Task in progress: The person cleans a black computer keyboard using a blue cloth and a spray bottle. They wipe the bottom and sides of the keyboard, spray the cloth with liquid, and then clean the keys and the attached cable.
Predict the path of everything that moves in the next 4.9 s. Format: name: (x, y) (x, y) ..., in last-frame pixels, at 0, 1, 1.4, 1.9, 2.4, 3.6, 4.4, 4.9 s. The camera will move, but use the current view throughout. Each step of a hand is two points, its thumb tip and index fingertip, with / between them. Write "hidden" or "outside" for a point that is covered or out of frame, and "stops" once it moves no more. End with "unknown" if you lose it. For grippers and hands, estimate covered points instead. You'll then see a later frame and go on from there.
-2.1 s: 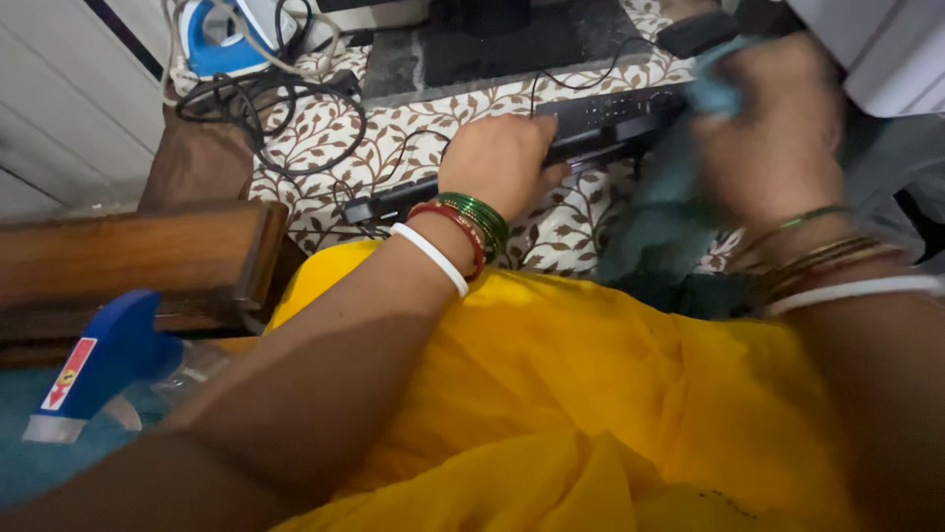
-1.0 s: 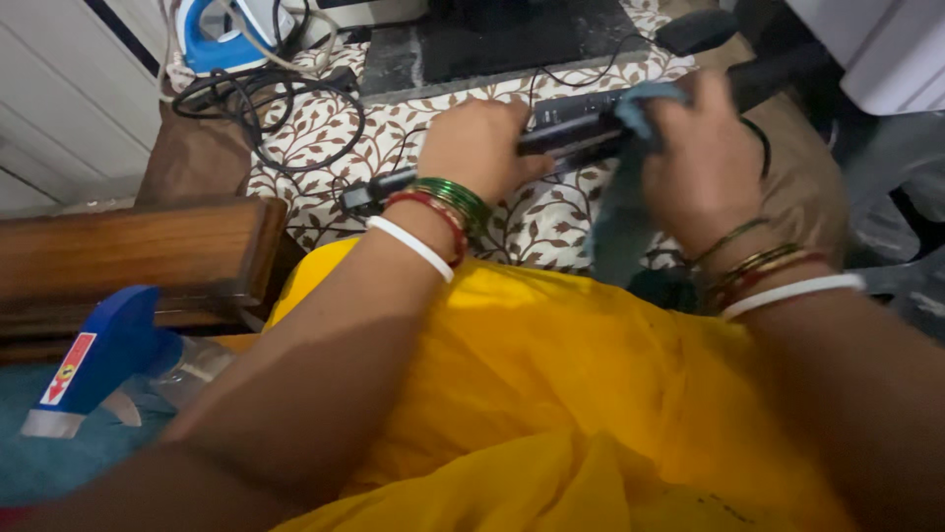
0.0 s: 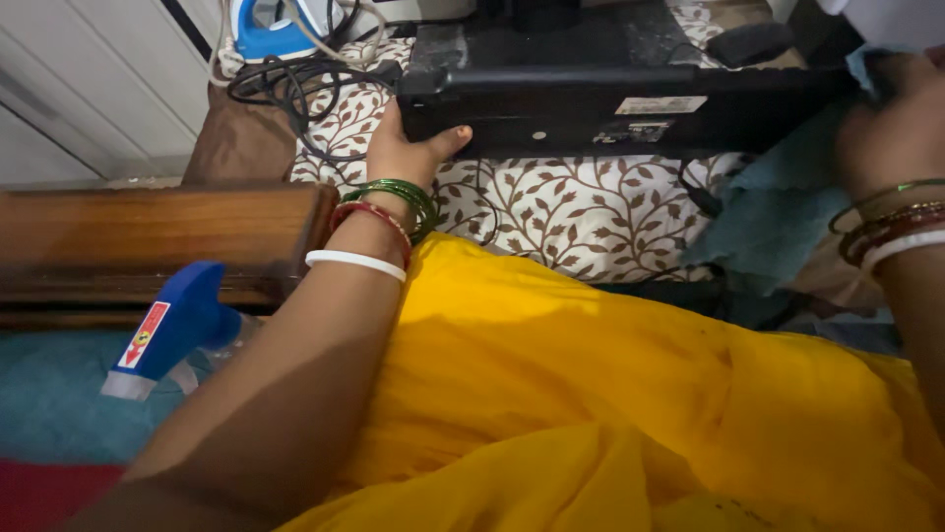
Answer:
black computer keyboard: (628, 112) (689, 130) (655, 131) (632, 124) (630, 115) hidden (642, 79) (475, 129)
blue cleaning cloth: (783, 199) (556, 193) (484, 158) (635, 195) (703, 151) hidden (541, 233) (602, 163)
left hand: (465, 134)/(431, 106) (491, 186)/(469, 149) (488, 187)/(469, 155) (489, 179)/(464, 150) (486, 170)/(458, 135) (474, 169)/(449, 139) (478, 162)/(448, 126) (476, 167)/(449, 135)
right hand: (880, 120)/(886, 85) (562, 151)/(560, 109) (487, 170)/(483, 118) (660, 115)/(664, 69) (823, 44)/(788, 51) unknown

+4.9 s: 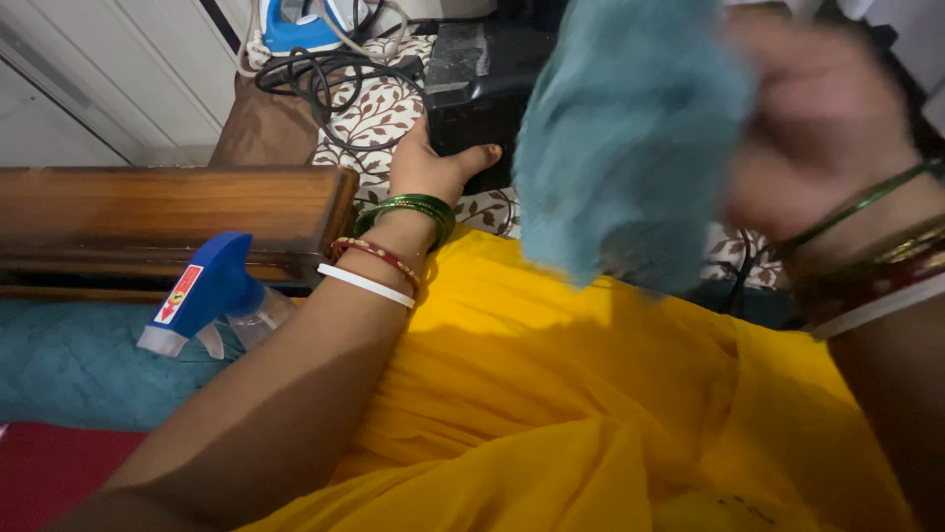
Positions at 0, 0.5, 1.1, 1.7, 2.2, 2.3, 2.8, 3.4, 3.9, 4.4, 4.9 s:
black computer keyboard: (495, 115) (526, 117) (651, 107) (653, 107) (646, 100) (656, 92) (619, 113) (649, 105) (640, 108) (660, 102) (659, 104)
blue cleaning cloth: (628, 140) (643, 206) (513, 256) (544, 264) (653, 232) (663, 227) (690, 189) (540, 110) (668, 156) (511, 115) (473, 116)
right hand: (726, 25)/(681, 38) (684, 47)/(649, 78) (482, 312)/(526, 201) (537, 266)/(542, 270) (655, 145)/(639, 166) (657, 150)/(641, 162) (704, 71)/(711, 85) (567, 136)/(544, 82) (694, 109)/(690, 41) (540, 145)/(524, 81) (495, 163)/(474, 99)

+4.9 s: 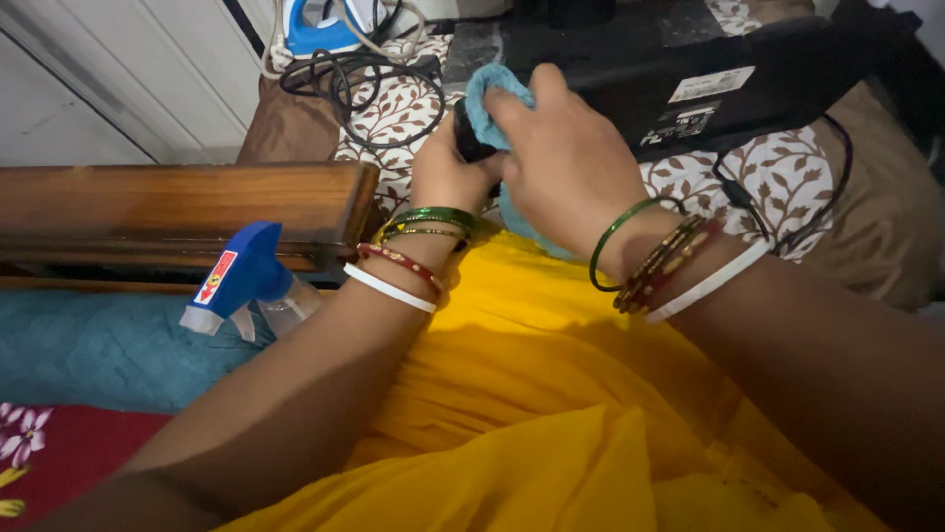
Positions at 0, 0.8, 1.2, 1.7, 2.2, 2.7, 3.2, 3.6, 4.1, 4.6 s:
black computer keyboard: (676, 103) (724, 94) (660, 109) (658, 112) (658, 100) (645, 133) (661, 129) (676, 115) (661, 125) (632, 132)
blue cleaning cloth: (490, 115) (596, 165) (529, 127) (511, 121) (572, 187) (485, 141) (523, 118) (581, 122) (541, 104) (641, 83)
left hand: (506, 157)/(487, 117) (533, 128)/(513, 112) (519, 139)/(519, 119) (527, 150)/(515, 118) (503, 126)/(516, 129) (447, 101)/(484, 134) (472, 95)/(494, 117) (490, 99)/(501, 125) (524, 155)/(518, 131) (525, 151)/(519, 127)
right hand: (512, 161)/(492, 98) (600, 102)/(588, 73) (552, 150)/(522, 110) (543, 158)/(510, 110) (553, 155)/(540, 123) (516, 189)/(486, 141) (548, 167)/(520, 112) (607, 159)/(581, 119) (576, 158)/(540, 103) (653, 135)/(639, 80)

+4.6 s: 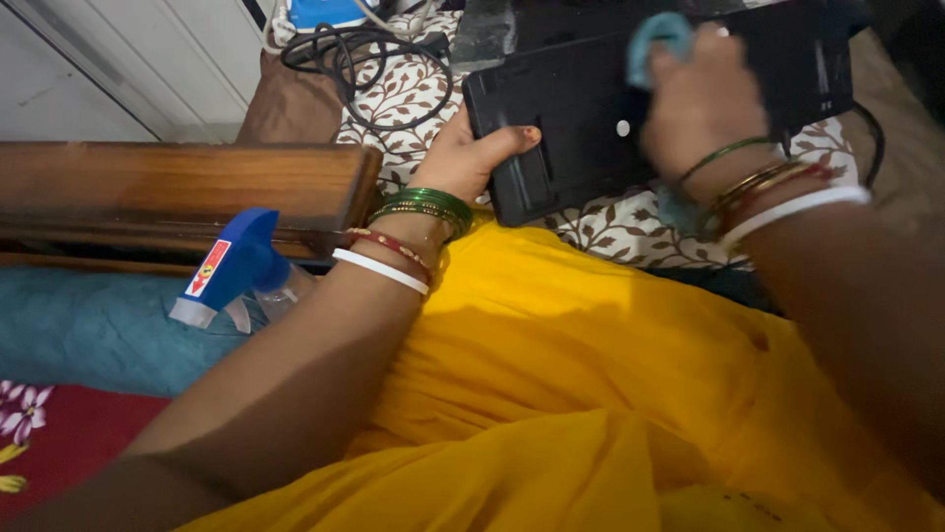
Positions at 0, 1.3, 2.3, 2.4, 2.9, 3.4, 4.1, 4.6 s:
black computer keyboard: (642, 112) (612, 143) (620, 157) stops
blue cleaning cloth: (653, 59) (564, 144) (454, 225) (451, 227) (485, 248) (481, 253) (503, 280) (498, 293)
spray bottle with blue nozzle: (281, 284) (281, 284) (301, 309) (299, 311) (317, 313) (284, 349) (379, 353) (343, 385)
left hand: (528, 134)/(523, 108) (463, 177)/(396, 170) (304, 282)/(273, 253) (285, 274)/(264, 241) (340, 270)/(280, 233) (319, 307)/(347, 253) (422, 313)/(422, 275) (423, 301)/(424, 314)
right hand: (664, 116)/(650, 56) (600, 181)/(565, 143) (467, 242)/(443, 185) (470, 243)/(444, 185) (462, 175)/(434, 189) (448, 203)/(421, 191) (476, 226)/(448, 207) (479, 248)/(464, 234)

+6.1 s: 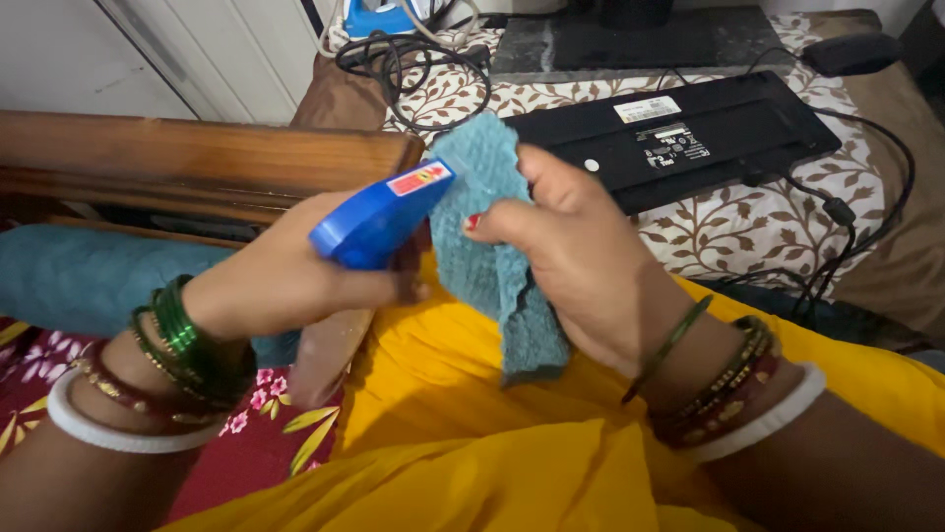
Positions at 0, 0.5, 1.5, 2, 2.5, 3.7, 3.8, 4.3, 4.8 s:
blue cleaning cloth: (490, 251) (500, 285) (509, 271) (483, 252) (372, 251) (289, 272) (302, 274) (409, 269) (462, 288)
spray bottle with blue nozzle: (351, 296) (370, 330) (354, 333) (324, 320) (233, 288) (184, 309) (196, 312) (259, 302) (296, 315)
left hand: (416, 300)/(422, 263) (468, 289)/(445, 304) (442, 299)/(460, 231) (390, 327)/(416, 248) (312, 328)/(301, 293) (276, 292)/(242, 271) (285, 295)/(245, 239) (333, 295)/(326, 229) (369, 292)/(358, 252)
right hand: (480, 223)/(452, 189) (489, 248)/(466, 236) (493, 231)/(472, 205) (456, 205)/(438, 178) (311, 211)/(288, 155) (189, 200)/(190, 204) (199, 210)/(197, 215) (376, 196)/(342, 186) (434, 212)/(419, 204)

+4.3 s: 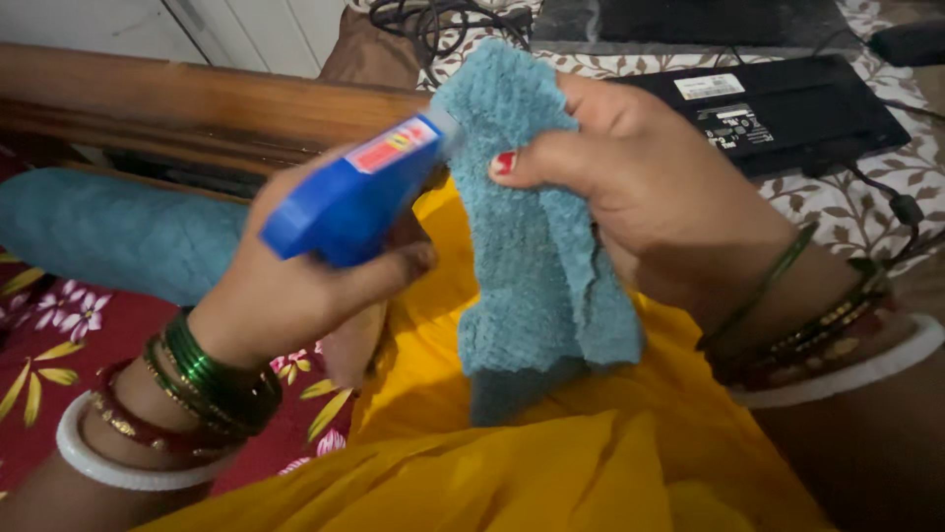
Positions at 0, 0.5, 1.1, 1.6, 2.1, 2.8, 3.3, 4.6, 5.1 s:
black computer keyboard: (716, 130) (716, 130) (716, 130) (716, 130) (716, 130) (716, 130) (716, 130) (768, 125) (733, 111)
blue cleaning cloth: (532, 244) (571, 271) (621, 264) (621, 271) (629, 256) (804, 149) (635, 126) (669, 173) (757, 163)
spray bottle with blue nozzle: (351, 259) (383, 277) (422, 279) (441, 282) (437, 289) (346, 205) (350, 209) (369, 217) (369, 217)
left hand: (430, 261)/(430, 186) (465, 262)/(456, 216) (519, 273)/(520, 217) (532, 267)/(513, 229) (535, 273)/(513, 229) (400, 168)/(377, 129) (398, 172)/(308, 122) (579, 153)/(501, 72) (582, 153)/(521, 75)
right hand: (512, 155)/(468, 139) (555, 183)/(534, 171) (636, 168)/(613, 138) (619, 195)/(581, 128) (632, 170)/(597, 113) (785, 31)/outside (662, 155)/(645, 131) (656, 108)/(641, 87) (613, 136)/(607, 113)

